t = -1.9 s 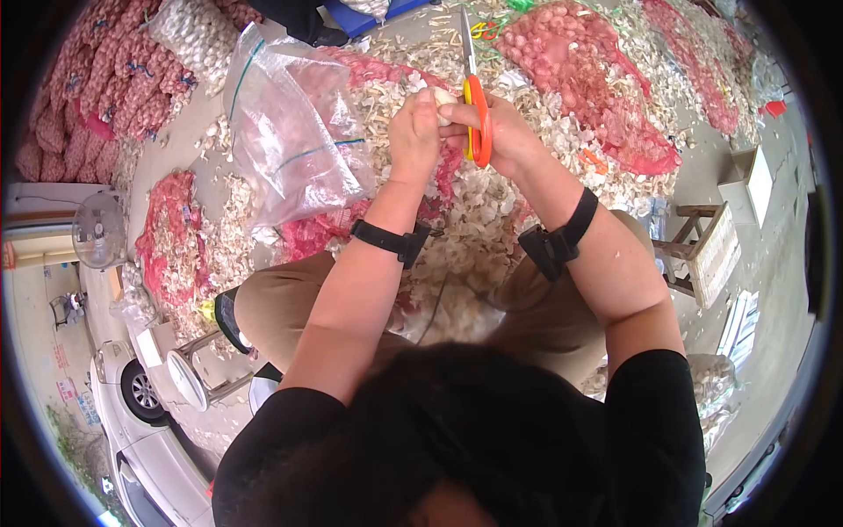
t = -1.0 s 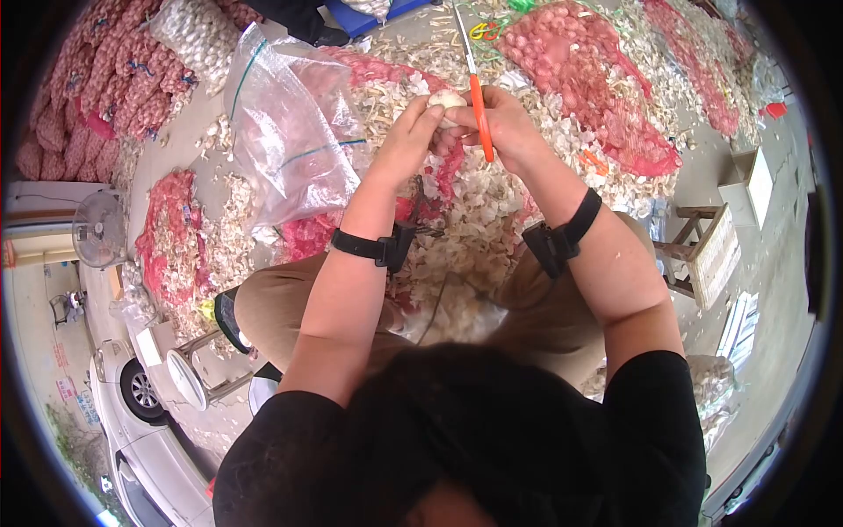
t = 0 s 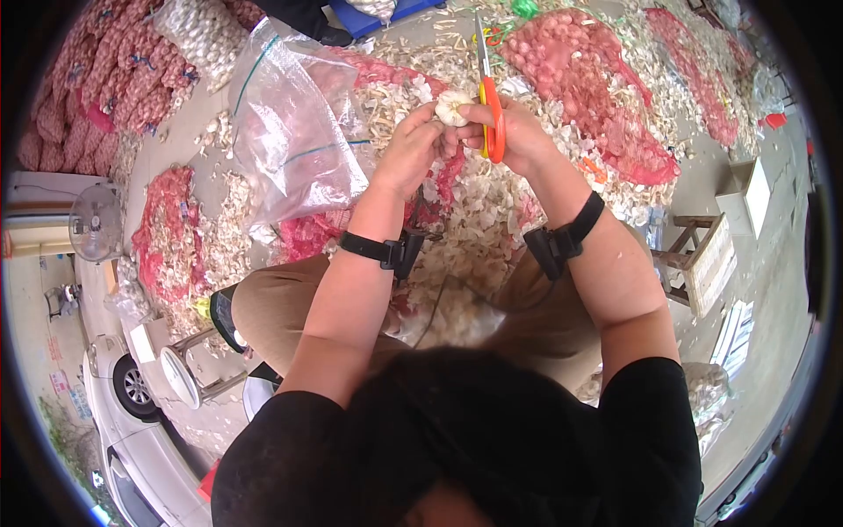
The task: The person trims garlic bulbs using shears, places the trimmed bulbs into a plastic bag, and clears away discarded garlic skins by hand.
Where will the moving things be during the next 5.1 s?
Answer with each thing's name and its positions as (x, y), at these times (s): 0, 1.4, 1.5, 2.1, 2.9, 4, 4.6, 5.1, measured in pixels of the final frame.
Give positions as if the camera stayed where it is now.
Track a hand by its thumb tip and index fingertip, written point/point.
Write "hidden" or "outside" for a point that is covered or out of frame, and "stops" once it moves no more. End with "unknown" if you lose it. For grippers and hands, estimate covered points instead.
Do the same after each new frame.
orange and yellow shears: (487, 88) (482, 92) (483, 93) (490, 89) (476, 98) (478, 96) (480, 101) (477, 130)
white garlic bulb: (453, 108) (460, 124) (459, 125) (471, 111) (455, 124) (453, 121) (428, 112) (413, 113)
left hand: (441, 127)/(455, 114) (451, 104)/(448, 114) (448, 103)/(440, 110) (453, 114)/(447, 116) (447, 103)/(450, 106) (468, 136)/(459, 100) (447, 125)/(431, 91) (432, 123)/(419, 95)
right hand: (463, 107)/(465, 108) (464, 116)/(463, 114) (463, 116)/(462, 115) (475, 109)/(481, 104) (461, 129)/(461, 112) (459, 114)/(463, 107) (462, 126)/(480, 112) (480, 151)/(505, 128)

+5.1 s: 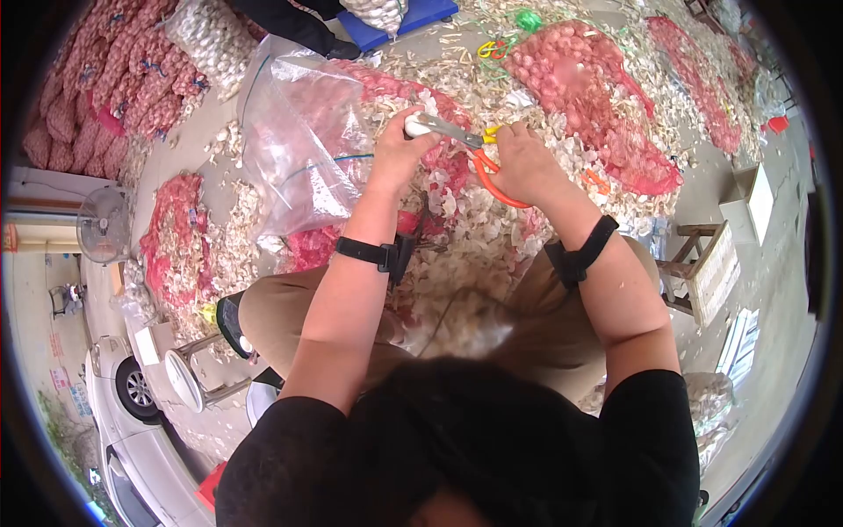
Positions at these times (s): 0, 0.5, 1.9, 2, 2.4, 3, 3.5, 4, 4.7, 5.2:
orange and yellow shears: (479, 144) (484, 152) (464, 138) (463, 135) (468, 134) (467, 139) (458, 141) (474, 142) (517, 144) (496, 177)
white garlic bulb: hidden hidden hidden hidden hidden hidden hidden hidden (426, 143) (421, 172)
clear plastic bag: (302, 137) (302, 137) (191, 138) (200, 153) (203, 186) stops
left hand: (435, 136)/(423, 109) (441, 140)/(431, 114) (225, 97)/(225, 94) (256, 69)/(236, 60) (397, 200)/(399, 197) (385, 229)/(385, 220) (396, 228)/(391, 215) (413, 138)/(399, 123) (421, 120)/(441, 120) (411, 163)/(433, 156)
right hand: (482, 164)/(506, 141) (472, 170)/(500, 165) (452, 160)/(480, 151) (448, 159)/(475, 148) (451, 158)/(478, 149) (448, 164)/(479, 158) (441, 163)/(469, 155) (471, 159)/(488, 148) (516, 160)/(532, 143) (513, 195)/(519, 170)

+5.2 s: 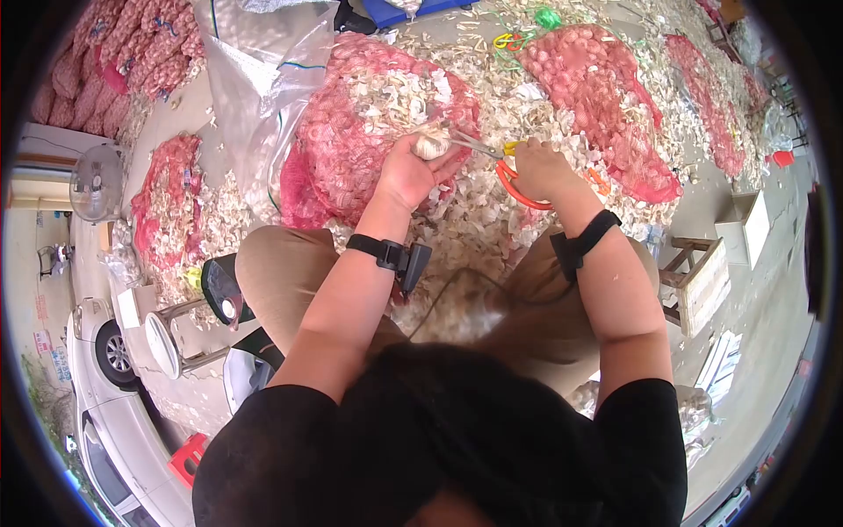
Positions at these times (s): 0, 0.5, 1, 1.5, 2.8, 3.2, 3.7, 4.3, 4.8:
orange and yellow shears: (503, 158) (477, 160) (460, 164) (446, 135) (440, 123) (439, 128) (443, 118) stops
white garlic bulb: (429, 144) (414, 147) (415, 154) (430, 161) (426, 147) (424, 146) stops
left hand: (421, 133)/(443, 129) (427, 155)/(423, 138) (420, 155)/(413, 141) (422, 143)/(420, 137) (413, 133)/(410, 135) (406, 133)/(420, 142) (398, 131)/(412, 141) (409, 127)/(429, 138) (398, 128)/(414, 127)
right hand: (519, 178)/(527, 154) (491, 184)/(503, 155) (468, 177)/(484, 170) (424, 158)/(437, 153) (429, 154)/(439, 132) (418, 156)/(430, 136) (423, 139)/(430, 132) (418, 149)/(427, 131) (422, 142)/(425, 125)

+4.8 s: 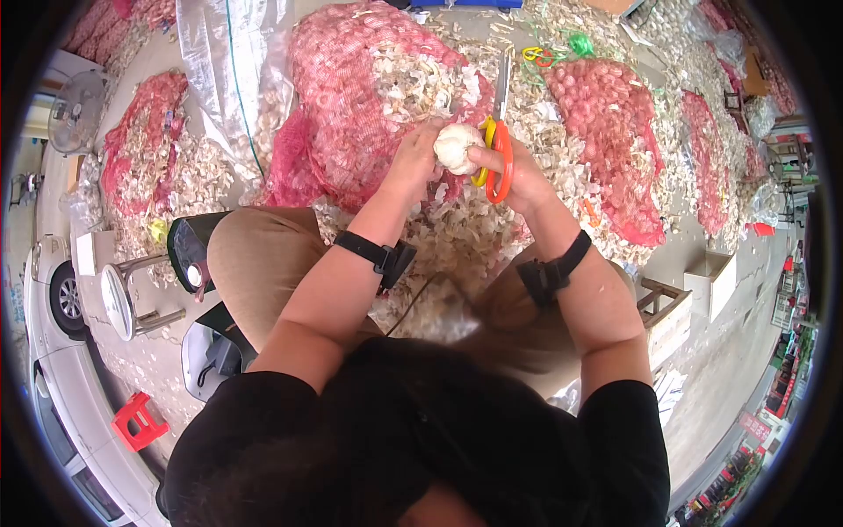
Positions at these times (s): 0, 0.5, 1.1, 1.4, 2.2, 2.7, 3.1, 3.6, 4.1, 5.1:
orange and yellow shears: (498, 128) (496, 124) (497, 124) (494, 122) (477, 125) (475, 127) (477, 123) (480, 130) (486, 129) (497, 122)
white garlic bulb: (457, 149) (461, 147) (454, 140) (455, 144) (458, 148) (451, 149) (457, 144) (462, 155) (456, 148) (460, 129)
left hand: (436, 125)/(450, 126) (447, 121)/(455, 140) (431, 105)/(454, 120) (435, 117)/(455, 126) (455, 128)/(452, 128) (437, 122)/(450, 133) (454, 125)/(452, 126) (457, 134)/(455, 132) (424, 129)/(415, 130) (447, 120)/(457, 118)
right hand: (469, 151)/(469, 131) (469, 144)/(470, 132) (475, 136)/(470, 126) (477, 136)/(471, 123) (451, 151)/(460, 130) (453, 157)/(459, 129) (462, 155)/(466, 135) (455, 158)/(465, 136) (458, 154)/(464, 135) (473, 132)/(479, 129)

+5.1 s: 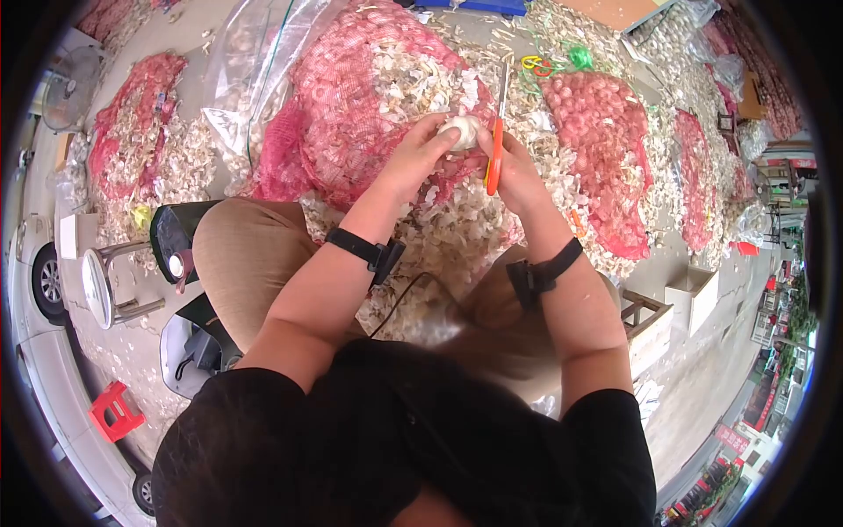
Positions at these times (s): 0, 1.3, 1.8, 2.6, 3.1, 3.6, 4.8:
orange and yellow shears: (498, 129) (484, 149) (475, 163) (473, 169) (467, 178) (460, 184) (471, 171)
white garlic bulb: (460, 133) (418, 110) (420, 115) (420, 118) (424, 125) (421, 133) (434, 138)
left hand: (448, 123)/(457, 122) (437, 131)/(414, 93) (444, 135)/(415, 96) (438, 139)/(414, 100) (439, 143)/(416, 106) (439, 150)/(410, 115) (446, 159)/(427, 118)
right hand: (474, 137)/(478, 135) (470, 188)/(499, 147) (471, 194)/(499, 163) (464, 199)/(492, 179) (459, 200)/(488, 184) (462, 196)/(483, 198) (468, 184)/(492, 177)

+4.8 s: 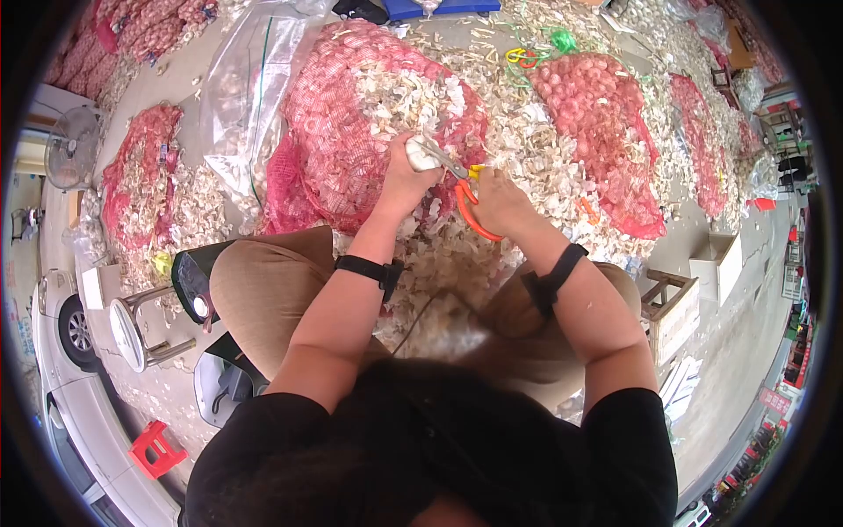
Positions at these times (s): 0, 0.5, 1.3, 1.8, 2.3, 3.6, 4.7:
white garlic bulb: (423, 153) (416, 145) (403, 141) (404, 144) (399, 140) (396, 135) (407, 137)
left hand: (438, 171)/(413, 135) (434, 164)/(407, 128) (421, 158)/(401, 126) (418, 161)/(404, 131) (417, 157)/(411, 130) (410, 150)/(391, 120) (424, 151)/(398, 118)

